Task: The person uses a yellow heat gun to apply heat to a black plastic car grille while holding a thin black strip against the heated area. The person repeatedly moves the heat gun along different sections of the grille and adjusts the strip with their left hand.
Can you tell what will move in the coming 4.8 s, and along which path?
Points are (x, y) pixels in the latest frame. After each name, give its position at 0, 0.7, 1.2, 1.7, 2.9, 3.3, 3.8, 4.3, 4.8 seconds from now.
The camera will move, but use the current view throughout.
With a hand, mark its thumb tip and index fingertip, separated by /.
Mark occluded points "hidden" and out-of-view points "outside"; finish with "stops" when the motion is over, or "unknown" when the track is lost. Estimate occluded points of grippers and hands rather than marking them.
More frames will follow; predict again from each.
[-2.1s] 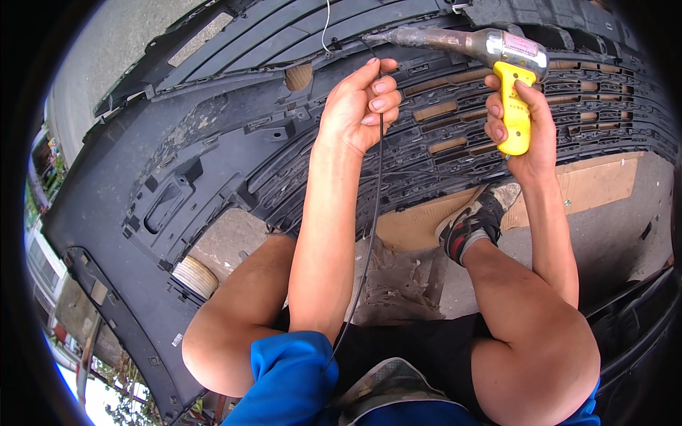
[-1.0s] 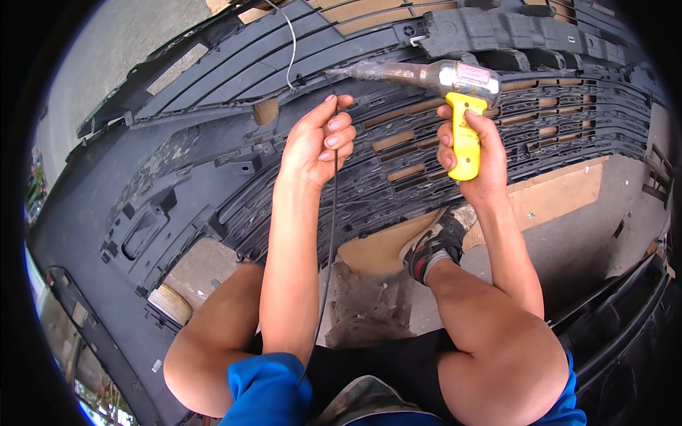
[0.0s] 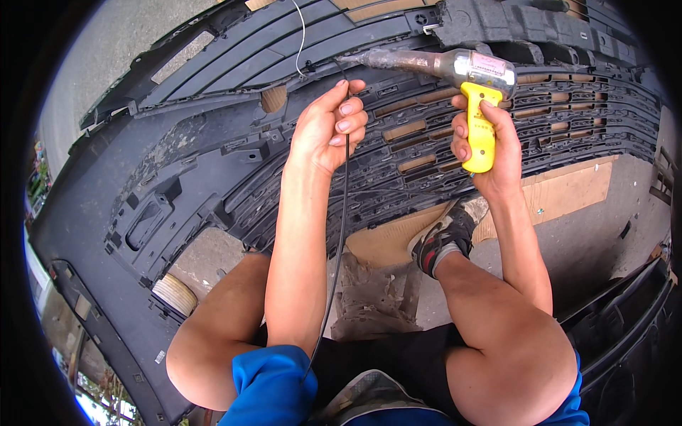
heat gun with yellow handle: (481, 86) (479, 87) (480, 87) hidden (481, 86) (480, 85) (494, 107) (433, 117) (433, 112)
thin black plastic strip: (344, 211) (341, 211) (341, 210) hidden hidden (346, 210) (380, 208) (387, 198) (388, 198)

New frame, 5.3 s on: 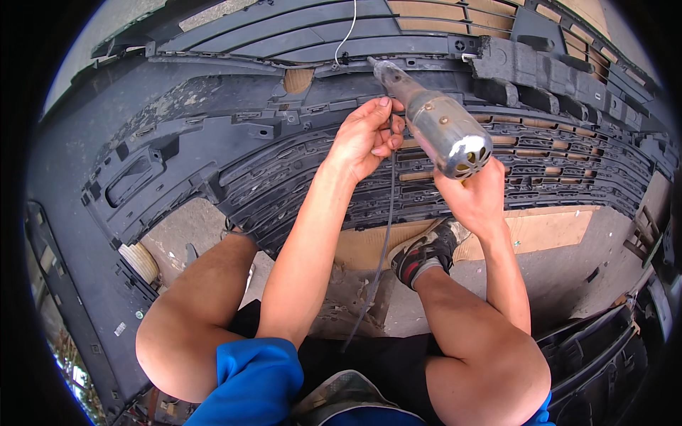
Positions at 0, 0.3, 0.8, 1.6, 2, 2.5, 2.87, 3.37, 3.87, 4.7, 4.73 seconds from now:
heat gun with yellow handle: (445, 131) (445, 129) (447, 127) (466, 130) (514, 97) (461, 31) (451, 9) (474, 31) (471, 12) (460, 4) (460, 4)
thin black plastic strip: (391, 204) (393, 205) (398, 206) (387, 216) (393, 202) (407, 201) (421, 194) (421, 197) (459, 199) (476, 195) (476, 195)
left hand: (386, 99)/(399, 108) (386, 99)/(399, 109) (390, 101)/(403, 111) (376, 126)/(395, 132) (370, 103)/(392, 106) (376, 97)/(397, 97) (381, 95)/(403, 96) (379, 95)/(398, 98) (385, 88)/(402, 90) (384, 75)/(403, 75) (384, 74)/(403, 74)
right hand: (436, 168)/(446, 144) (437, 166)/(446, 143) (439, 166)/(449, 141) (455, 166)/(457, 156) (502, 135)/(492, 120) (456, 58)/(462, 78) (448, 37)/(456, 53) (470, 57)/(475, 76) (462, 29)/(462, 49) (455, 21)/(455, 42) (456, 21)/(455, 41)

